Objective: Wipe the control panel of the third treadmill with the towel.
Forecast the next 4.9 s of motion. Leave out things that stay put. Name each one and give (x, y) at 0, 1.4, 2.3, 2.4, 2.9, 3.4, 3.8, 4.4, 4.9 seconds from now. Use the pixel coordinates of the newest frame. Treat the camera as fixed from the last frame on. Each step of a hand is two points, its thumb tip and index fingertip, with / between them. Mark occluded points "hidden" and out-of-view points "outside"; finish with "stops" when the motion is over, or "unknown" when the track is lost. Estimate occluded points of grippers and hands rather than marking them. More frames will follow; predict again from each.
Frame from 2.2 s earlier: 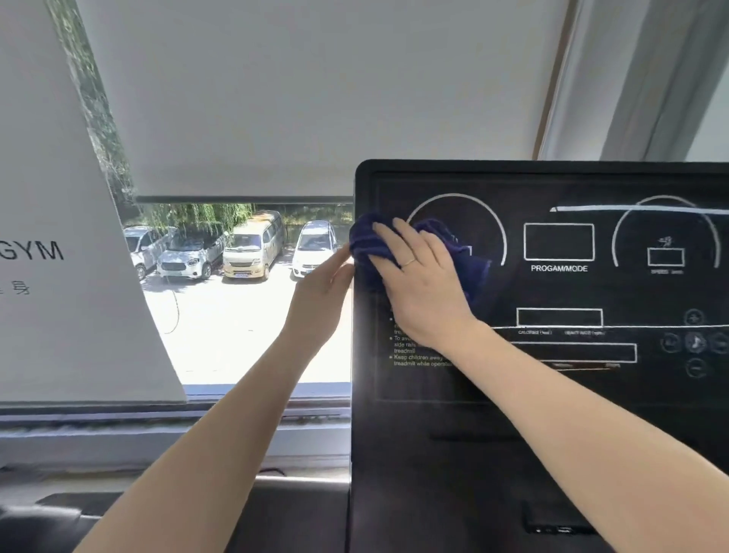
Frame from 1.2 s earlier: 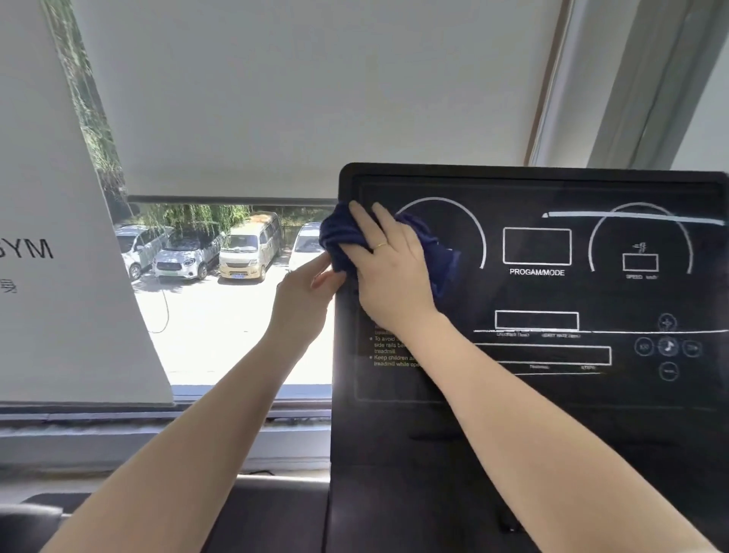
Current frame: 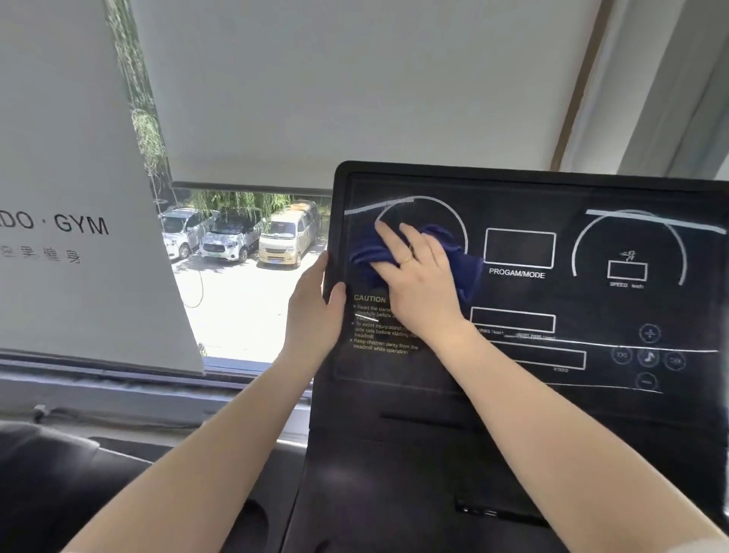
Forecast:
dark blue towel: (416, 260) (405, 328) (410, 312) (409, 313) (408, 319) (435, 297) (434, 371) (488, 303) (504, 262)
left hand: (337, 281)/(327, 248) (325, 286)/(326, 261) (363, 315)/(336, 262) (369, 322)/(328, 264) (345, 324)/(325, 265) (337, 306)/(323, 262) (355, 334)/(325, 284) (389, 347)/(345, 294) (446, 321)/(359, 272)
right hand: (398, 280)/(378, 264) (391, 355)/(378, 354) (404, 337)/(386, 316) (399, 345)/(381, 326) (375, 354)/(360, 312) (418, 305)/(393, 284) (424, 389)/(387, 374) (478, 312)/(437, 293) (492, 273)/(461, 249)

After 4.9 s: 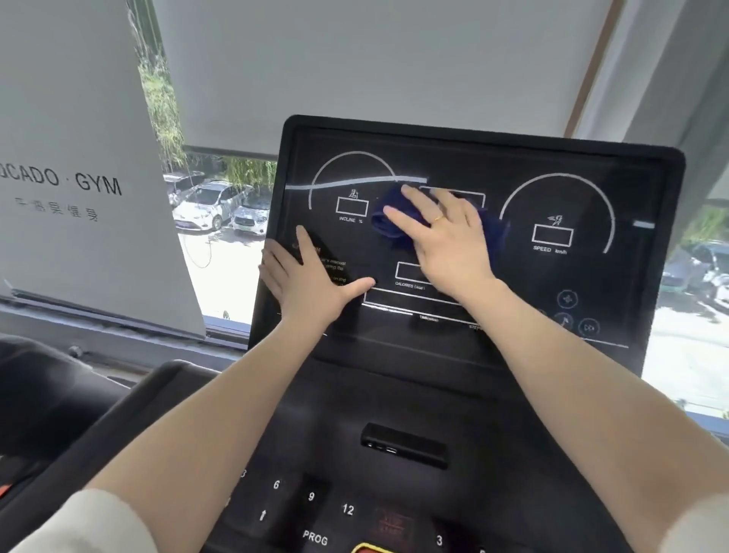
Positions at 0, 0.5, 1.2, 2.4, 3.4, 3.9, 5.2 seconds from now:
dark blue towel: (435, 222) (446, 190) (505, 172) (538, 244) (613, 251) (530, 297) (445, 224)
left hand: (373, 274)/(295, 222) (406, 272)/(349, 192) (407, 271)/(353, 196) (441, 292)/(405, 219) (473, 324)/(440, 238) (472, 335)/(432, 255) (288, 251)/(292, 220)
right hand: (423, 233)/(395, 207) (426, 198)/(410, 171) (487, 173)/(478, 140) (514, 255)/(491, 228) (579, 265)/(566, 231) (509, 316)/(484, 280) (431, 235)/(431, 196)

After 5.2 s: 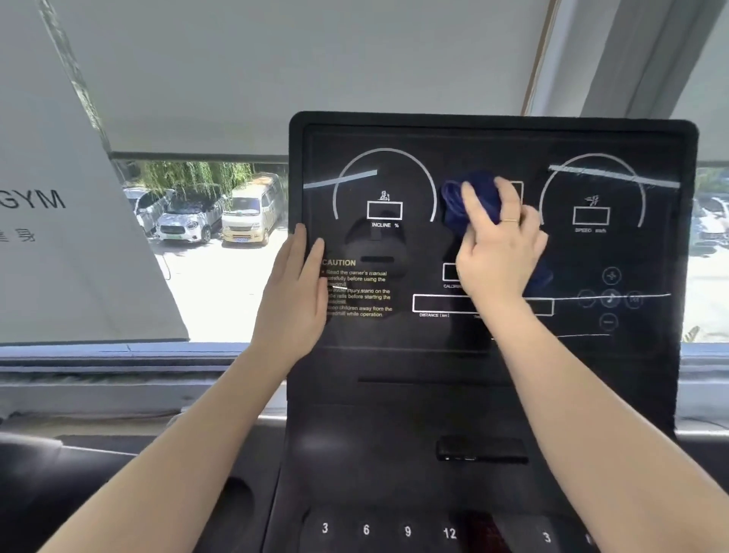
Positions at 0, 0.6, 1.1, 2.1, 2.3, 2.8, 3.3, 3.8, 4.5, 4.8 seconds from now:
dark blue towel: (487, 217) (402, 281) (428, 298) (554, 294) (537, 316) (571, 326) (638, 361) (600, 374) (502, 382) (400, 378)
left hand: (323, 269)/(317, 233) (305, 299)/(316, 253) (320, 300)/(314, 257) (427, 338)/(401, 286) (461, 359)/(438, 302) (493, 380)/(451, 311) (510, 387)/(463, 297) (502, 398)/(448, 311) (344, 378)/(318, 335) (277, 387)/(273, 347)
right hand: (474, 229)/(467, 188) (381, 301)/(374, 259) (416, 318)/(408, 279) (549, 314)/(531, 276) (531, 340)/(509, 300) (571, 353)/(546, 313) (628, 381)/(597, 350) (586, 396)/(546, 377) (482, 395)/(454, 377) (380, 399)/(358, 370)

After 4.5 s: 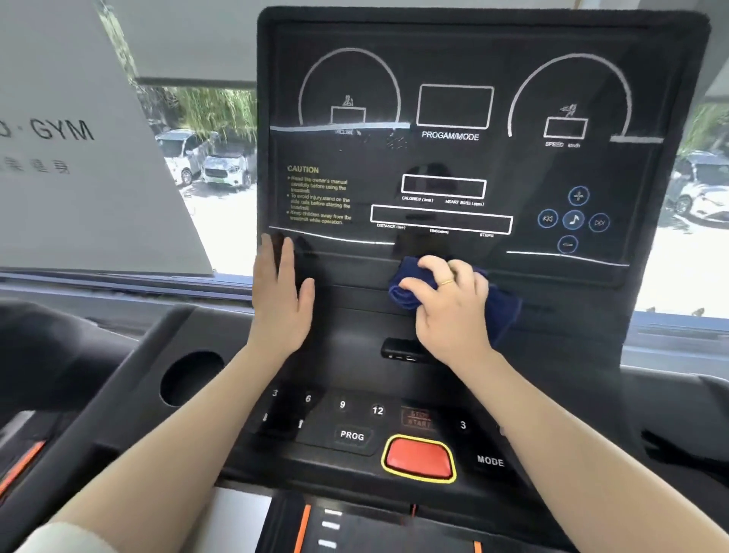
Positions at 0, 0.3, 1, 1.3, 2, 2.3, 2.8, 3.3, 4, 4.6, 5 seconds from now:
dark blue towel: (450, 294) (359, 285) (321, 316) (364, 317) (457, 329) (450, 338) (512, 367) (595, 409) (617, 486) (581, 444) (549, 461)
left hand: (304, 277)/(284, 237) (247, 280)/(247, 247) (267, 299)/(266, 259) (266, 299)/(264, 258) (335, 328)/(329, 279) (391, 351)/(388, 292) (422, 361)/(400, 287) (425, 355)/(409, 295) (512, 519)/(468, 382) (511, 515)/(467, 385) (500, 505)/(462, 384)
right hand: (427, 303)/(408, 288) (339, 302)/(321, 275) (313, 330)/(293, 308) (370, 330)/(346, 306) (456, 340)/(459, 314) (454, 353)/(435, 325) (523, 385)/(485, 363) (628, 417)/(572, 389) (613, 488)/(561, 481) (568, 435)/(520, 412) (532, 464)/(484, 439)

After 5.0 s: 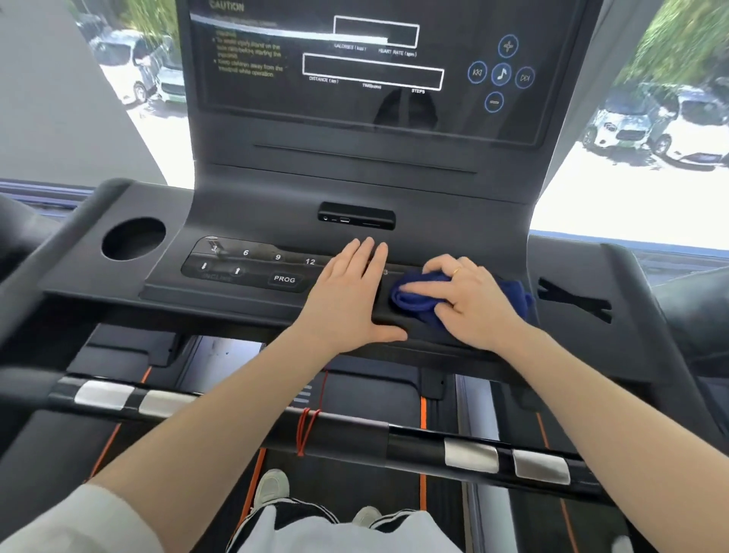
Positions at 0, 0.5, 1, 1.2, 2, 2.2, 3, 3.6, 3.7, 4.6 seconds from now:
dark blue towel: (453, 296) (413, 289) (373, 274) (373, 263) (273, 252) (263, 248) (202, 277) (261, 292) (282, 297) (244, 273)
left hand: (407, 327)/(384, 233) (288, 310)/(231, 236) (244, 300)/(187, 229) (235, 302)/(186, 230) (192, 299)/(187, 218) (180, 274)/(175, 211) (124, 220)/(170, 215) (165, 254)/(184, 226) (184, 274)/(185, 223) (203, 305)/(194, 230)
right hand: (438, 298)/(404, 285) (403, 291)/(371, 280) (358, 272)/(330, 263) (360, 255)/(333, 241) (256, 249)/(237, 223) (233, 241)/(223, 212) (172, 292)/(167, 274) (238, 299)/(237, 264) (256, 295)/(270, 265) (204, 267)/(224, 254)

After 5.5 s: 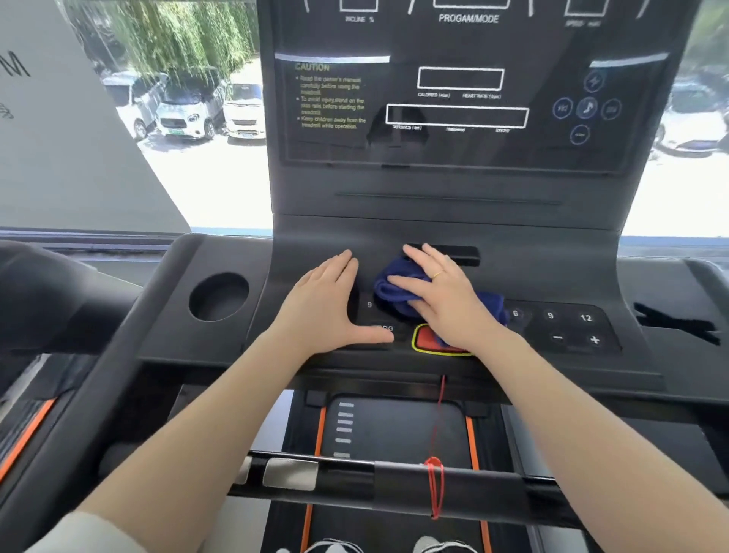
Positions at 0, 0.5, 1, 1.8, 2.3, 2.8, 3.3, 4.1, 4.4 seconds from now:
dark blue towel: (428, 294) (490, 311) (504, 341) (537, 277) (466, 239) (331, 199) (432, 179) (512, 199) (558, 207)
left hand: (393, 333)/(358, 250) (458, 348)/(425, 267) (451, 306)/(421, 273) (442, 293)/(415, 267) (356, 235)/(344, 213) (258, 179)/(249, 147) (344, 186)/(324, 140) (406, 222)/(398, 208) (406, 221)/(400, 208)
right hand: (416, 300)/(394, 281) (460, 320)/(449, 298) (466, 341)/(461, 317) (507, 282)/(500, 250) (437, 240)/(421, 214) (281, 196)/(262, 166) (449, 186)/(429, 154) (522, 220)/(505, 181) (562, 217)/(548, 188)

